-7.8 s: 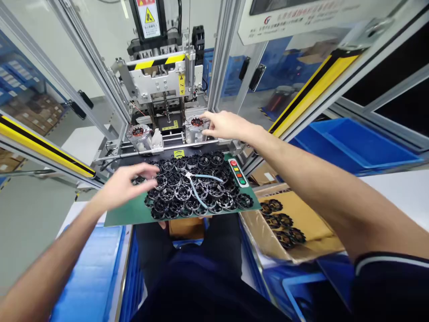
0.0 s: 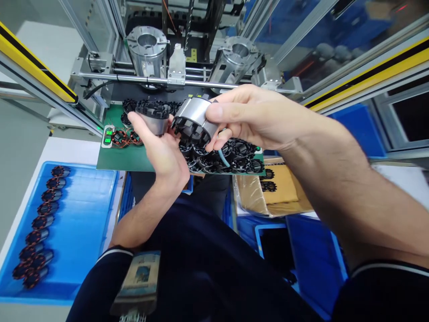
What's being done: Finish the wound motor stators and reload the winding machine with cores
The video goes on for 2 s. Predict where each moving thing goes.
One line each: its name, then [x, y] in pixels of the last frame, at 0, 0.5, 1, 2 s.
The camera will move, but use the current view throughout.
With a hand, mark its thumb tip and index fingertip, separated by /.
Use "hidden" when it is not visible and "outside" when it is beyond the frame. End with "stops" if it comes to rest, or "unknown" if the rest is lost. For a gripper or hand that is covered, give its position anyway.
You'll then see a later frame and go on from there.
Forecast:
unwound steel and black stator core: [153, 117] [141, 126] [135, 147] [160, 146]
unwound steel and black stator core: [194, 122] [254, 9] [248, 39] hidden
left hand: [125, 113]/[159, 106] [115, 106]/[143, 124] [115, 139]/[142, 147] [179, 156]/[146, 135]
right hand: [197, 125]/[194, 131] [233, 37]/[245, 2] [237, 61]/[239, 36] unknown

